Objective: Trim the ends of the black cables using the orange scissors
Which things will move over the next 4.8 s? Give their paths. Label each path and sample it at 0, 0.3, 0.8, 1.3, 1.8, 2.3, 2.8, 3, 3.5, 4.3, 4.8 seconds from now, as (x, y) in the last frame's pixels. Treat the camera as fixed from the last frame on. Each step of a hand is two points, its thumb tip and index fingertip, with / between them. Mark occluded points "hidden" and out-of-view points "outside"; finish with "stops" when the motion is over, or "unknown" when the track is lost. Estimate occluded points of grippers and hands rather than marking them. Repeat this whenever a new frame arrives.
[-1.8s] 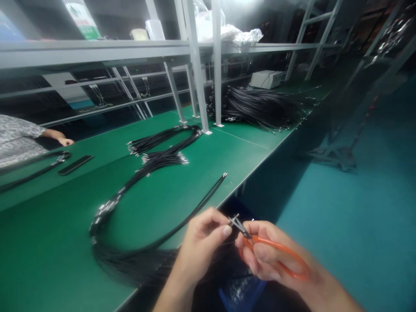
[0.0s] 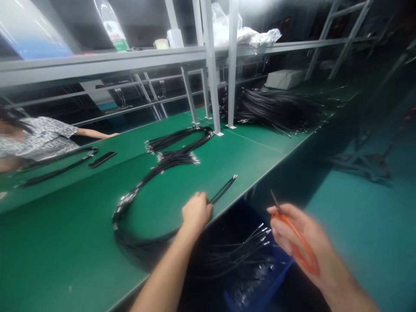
orange-handled scissors: (292, 234) (297, 236) (303, 238) (307, 232) (294, 229) (285, 228) (272, 233) (273, 232) (275, 231) (271, 227) (275, 227)
black cable: (213, 200) (212, 195) (215, 186) (273, 217) (268, 222) (263, 223) (259, 220) (256, 224) (255, 219) (249, 219) (250, 218)
left hand: (207, 206)/(205, 205) (206, 199)/(203, 196) (212, 192)/(211, 187) (263, 221)/(269, 223) (262, 225)/(264, 231) (257, 229)/(262, 234) (255, 221)/(252, 224) (253, 218)/(253, 225) (251, 217)/(248, 221) (247, 228)/(246, 233) (248, 227)/(244, 233)
right hand: (268, 221)/(267, 213) (273, 222)/(270, 213) (277, 224)/(276, 215) (282, 217)/(290, 208) (273, 214)/(280, 206) (266, 215)/(273, 207) (254, 219)/(262, 212) (255, 221)/(261, 213) (257, 219)/(262, 211) (254, 215)/(261, 207) (255, 215)/(267, 205)

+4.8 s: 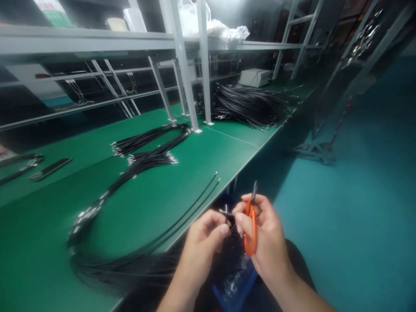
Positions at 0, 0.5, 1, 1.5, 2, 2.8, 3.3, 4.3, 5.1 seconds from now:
orange-handled scissors: (250, 222) (246, 230) (245, 230) (242, 228) (241, 254) (244, 252) (244, 255) (254, 233) (248, 231)
black cable: (228, 217) (227, 217) (227, 216) (225, 215) (213, 211) (221, 215) (219, 216) (226, 216) (231, 222)
left hand: (226, 226)/(223, 233) (224, 225)/(225, 227) (210, 220)/(217, 210) (223, 223)/(224, 228) (209, 216)/(210, 216) (218, 220)/(220, 225) (216, 219)/(218, 220) (222, 222)/(223, 226) (227, 227)/(227, 233)
right hand: (232, 213)/(243, 201) (229, 217)/(234, 207) (230, 221)/(235, 210) (229, 219)/(236, 207) (216, 263)/(217, 247) (212, 239)/(220, 238) (217, 254)/(222, 245) (233, 223)/(238, 213) (228, 218)/(235, 208)

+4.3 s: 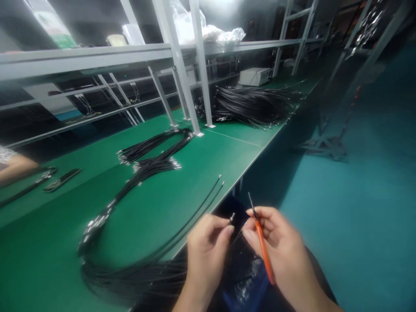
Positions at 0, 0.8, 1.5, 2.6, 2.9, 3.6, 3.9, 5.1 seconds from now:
orange-handled scissors: (261, 240) (254, 238) (265, 252) (263, 237) (258, 234) (274, 233) (281, 221) (273, 226)
black cable: (231, 222) (237, 228) (226, 227) (234, 227) (237, 231) (240, 219) hidden hidden
black cable: (214, 198) (214, 198) (214, 198) (214, 198) (214, 198) (214, 198) (214, 196) (254, 225)
left hand: (227, 229)/(229, 232) (232, 233)/(232, 240) (223, 233)/(221, 240) (227, 233)/(227, 242) (231, 238)/(234, 244) (235, 227)/(237, 229) (217, 205)/(219, 204) (242, 232)/(243, 237)
right hand: (238, 230)/(243, 219) (233, 225)/(239, 214) (243, 259)/(234, 252) (238, 224)/(244, 213) (233, 226)/(241, 212) (251, 222)/(254, 209) (256, 212)/(262, 200) (251, 210)/(259, 202)

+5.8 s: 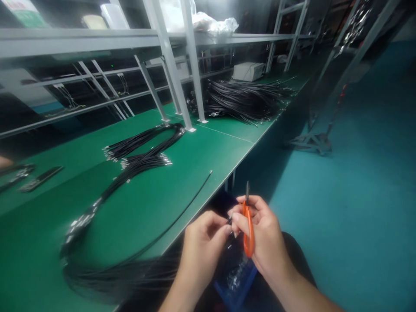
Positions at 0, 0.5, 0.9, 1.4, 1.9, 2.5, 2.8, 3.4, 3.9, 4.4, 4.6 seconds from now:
orange-handled scissors: (248, 223) (248, 223) (238, 232) (238, 229) (240, 223) (240, 220) (243, 221) (232, 231) (239, 260) (237, 256) (237, 256)
black cable: (229, 222) (229, 224) (223, 222) (217, 223) (215, 220) (219, 218) (216, 216) (214, 220) (205, 214) (213, 216) (213, 216)
left hand: (227, 227)/(225, 234) (226, 229)/(226, 234) (223, 220)/(219, 226) (217, 219)/(215, 226) (212, 220)/(214, 222) (218, 226)/(217, 230) (215, 225)/(212, 233) (216, 228)/(215, 235) (203, 220)/(204, 223) (212, 223)/(211, 228) (214, 223)/(212, 229)
right hand: (228, 212)/(237, 202) (228, 215)/(234, 206) (219, 220)/(228, 210) (221, 220)/(227, 209) (225, 214)/(230, 207) (217, 207)/(229, 199) (223, 210)/(234, 201) (217, 223)/(223, 211) (210, 258)/(214, 240) (204, 245)/(211, 241) (203, 242)/(212, 242)

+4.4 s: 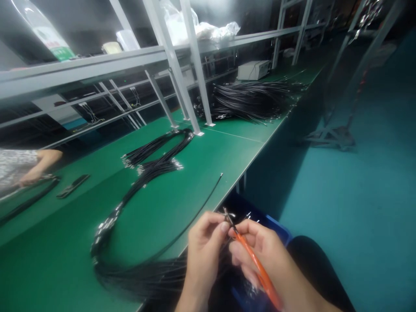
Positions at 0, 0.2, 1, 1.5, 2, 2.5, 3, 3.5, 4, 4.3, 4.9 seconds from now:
orange-handled scissors: (254, 258) (254, 258) (255, 260) (258, 258) (249, 231) (258, 230) (267, 249) (263, 243) (272, 248) (278, 236) (276, 220)
black cable: (227, 218) (227, 218) (228, 219) (228, 217) (233, 223) (234, 221) (229, 221) (229, 223) (225, 220) (224, 214) hidden
black cable: (213, 189) (213, 189) (213, 189) (213, 189) (213, 189) (213, 189) (213, 189) (213, 189) (213, 189) (213, 189) (222, 180)
left hand: (226, 225)/(225, 230) (228, 224)/(226, 230) (226, 225)/(225, 229) (226, 224)/(226, 227) (232, 229)/(233, 238) (229, 228)/(229, 234) (225, 230)/(222, 236) (225, 231)/(223, 237) (223, 228)/(220, 232) (226, 222)/(228, 226) (221, 182)/(219, 181)
right hand: (220, 246)/(226, 242) (219, 243)/(227, 243) (222, 251)/(230, 245) (232, 245)/(238, 237) (230, 216)/(238, 208) (237, 222)/(244, 209) (250, 262)/(239, 252) (245, 250)/(235, 247) (247, 255)/(245, 243) (255, 234)/(249, 228) (249, 211)/(252, 205)

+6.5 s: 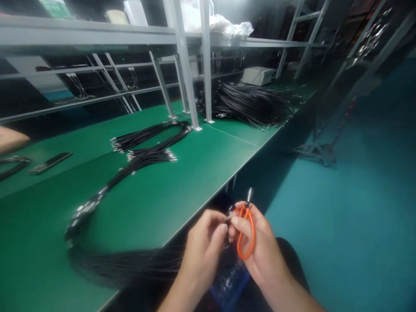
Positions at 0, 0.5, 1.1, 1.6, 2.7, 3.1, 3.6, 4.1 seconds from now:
orange-handled scissors: (246, 227) (245, 227) (242, 225) (240, 220) (234, 228) (236, 225) (237, 255) (238, 253)
black cable: (228, 221) (223, 221) (221, 217) (219, 214) (218, 215) (219, 217) (211, 211) (220, 214)
left hand: (224, 225)/(226, 228) (220, 217)/(220, 225) (211, 219)/(219, 214) (217, 223)/(218, 224) (217, 222)/(213, 229) (215, 223)/(215, 227) (207, 217)/(208, 218) (212, 221)/(214, 223)
right hand: (228, 217)/(234, 209) (228, 220)/(231, 209) (225, 216)/(230, 206) (222, 211)/(228, 202) (220, 220)/(222, 207) (226, 222)/(222, 209) (213, 257)/(215, 240) (208, 238)/(217, 235)

